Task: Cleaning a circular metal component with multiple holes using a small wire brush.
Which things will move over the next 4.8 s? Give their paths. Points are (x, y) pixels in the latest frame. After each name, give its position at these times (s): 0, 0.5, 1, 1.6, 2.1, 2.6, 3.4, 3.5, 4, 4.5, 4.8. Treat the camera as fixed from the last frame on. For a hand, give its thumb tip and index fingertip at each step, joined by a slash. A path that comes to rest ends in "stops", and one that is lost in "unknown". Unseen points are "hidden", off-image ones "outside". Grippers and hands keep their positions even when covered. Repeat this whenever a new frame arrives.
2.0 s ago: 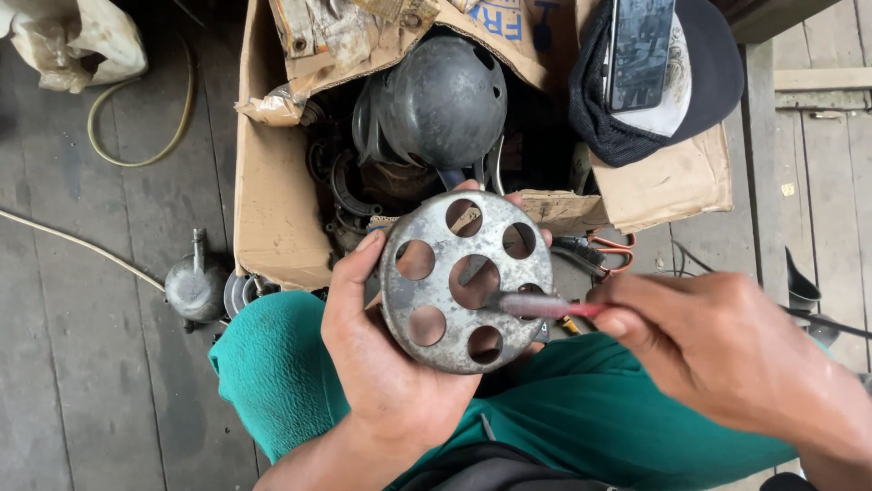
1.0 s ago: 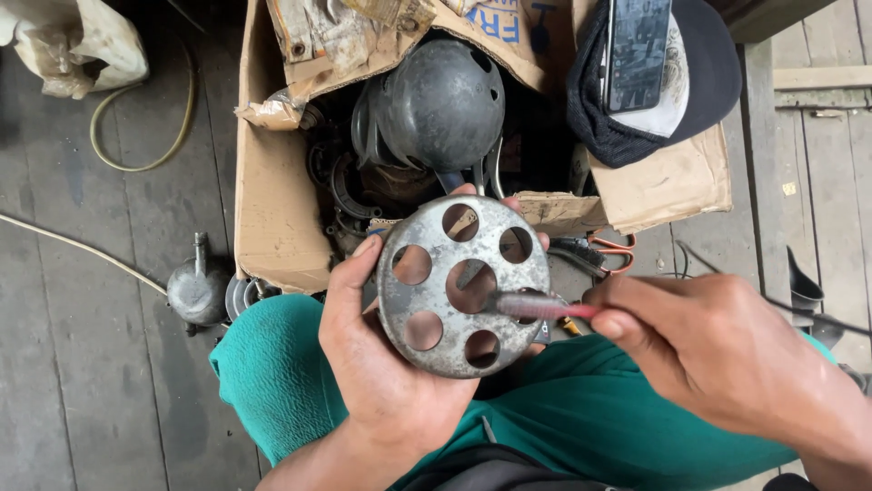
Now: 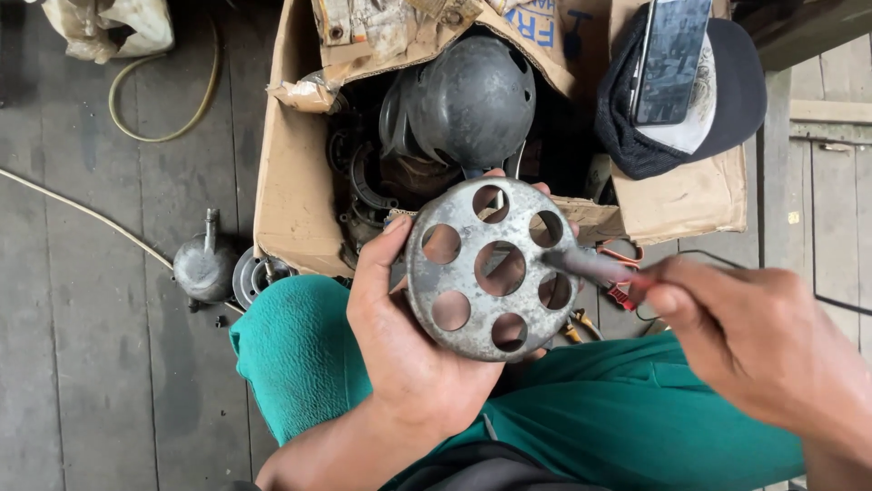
round metal drum with holes: (496, 269) (519, 283) (482, 264) (487, 265) (490, 263) (522, 282) stops
small red-handled wire brush: (624, 276) (593, 329) (594, 345) (560, 365) (596, 365) (594, 332) (619, 304) (604, 325) (618, 285) (611, 278) (605, 281)
left hand: (405, 215)/(496, 182) (425, 231)/(512, 190) (388, 224)/(468, 182) (398, 231)/(499, 197) (405, 224)/(474, 209) (436, 226)/(512, 196) (432, 234)/(526, 186) (433, 235)/(525, 187) (424, 229)/(520, 181) stops
right hand: (652, 307)/(646, 309) (624, 344)/(621, 347) (618, 359)/(610, 354) (591, 366)/(593, 336) (614, 359)/(610, 328) (621, 334)/(614, 319) (640, 321)/(645, 328) (631, 330)/(627, 334) (640, 309)/(646, 319) (628, 310)/(635, 329) (622, 309)/(624, 322)

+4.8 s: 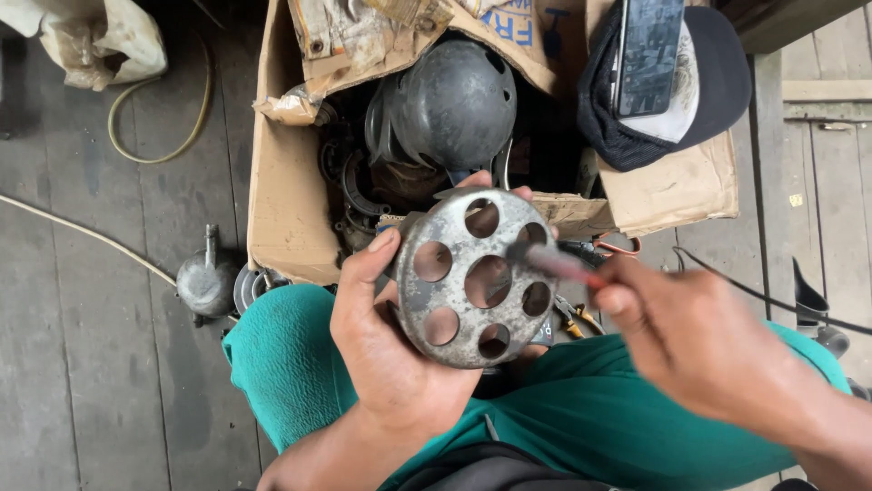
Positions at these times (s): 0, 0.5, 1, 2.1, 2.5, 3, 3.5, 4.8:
small red-handled wire brush: (583, 276) (587, 254) (573, 266) (586, 240) (567, 278) (577, 261) (578, 253) (568, 279)
right hand: (600, 302)/(605, 315) (603, 285)/(614, 297) (601, 285)/(615, 303) (607, 276)/(624, 293) (598, 293)/(600, 303) (602, 283)/(610, 303) (601, 282)/(619, 302) (600, 297)/(610, 313)

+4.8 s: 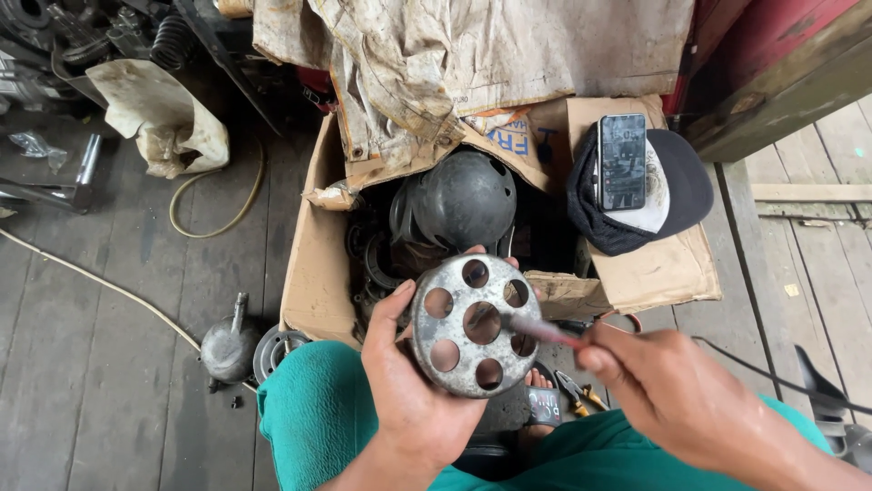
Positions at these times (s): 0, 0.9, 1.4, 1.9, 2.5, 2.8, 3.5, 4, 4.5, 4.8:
small red-handled wire brush: (563, 340) (573, 309) (570, 318) (569, 330) (570, 326) (571, 319) (559, 335) (569, 318) (575, 313) (575, 322)

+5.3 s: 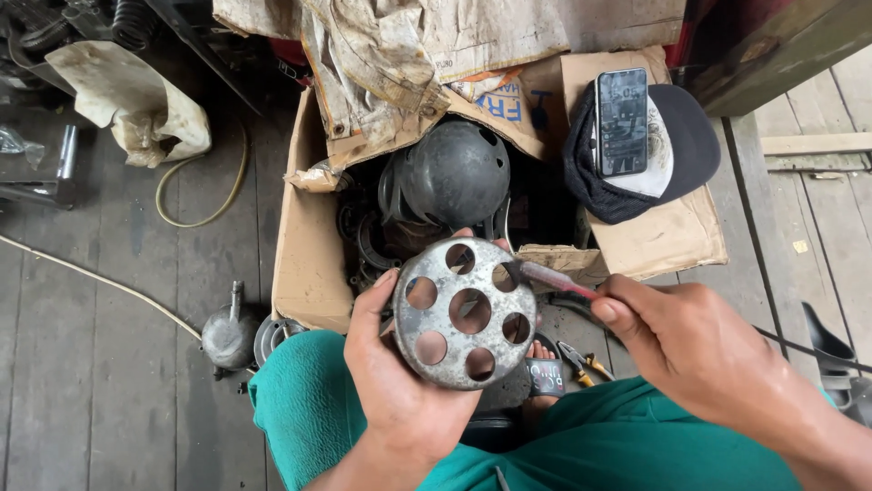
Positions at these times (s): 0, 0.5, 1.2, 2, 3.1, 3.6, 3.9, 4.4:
round metal drum with holes: (467, 312) (466, 314) (517, 349) (493, 335) (506, 342) (506, 340) (492, 332) (485, 328)
small red-handled wire brush: (575, 288) (576, 287) (575, 281) (584, 287) (589, 287) (590, 288) (571, 313) (555, 347)
left hand: (393, 274)/(466, 234) (389, 273)/(466, 233) (456, 301)/(517, 294) (422, 287)/(498, 248) (452, 308)/(509, 252) (453, 302)/(511, 253) (421, 286)/(494, 247) (415, 285)/(487, 245)
right hand: (597, 322)/(622, 339) (596, 315)/(614, 340) (593, 301)/(615, 334) (606, 305)/(619, 343) (604, 308)/(625, 341) (606, 310)/(623, 341) (593, 338)/(596, 344) (584, 355)/(601, 360)

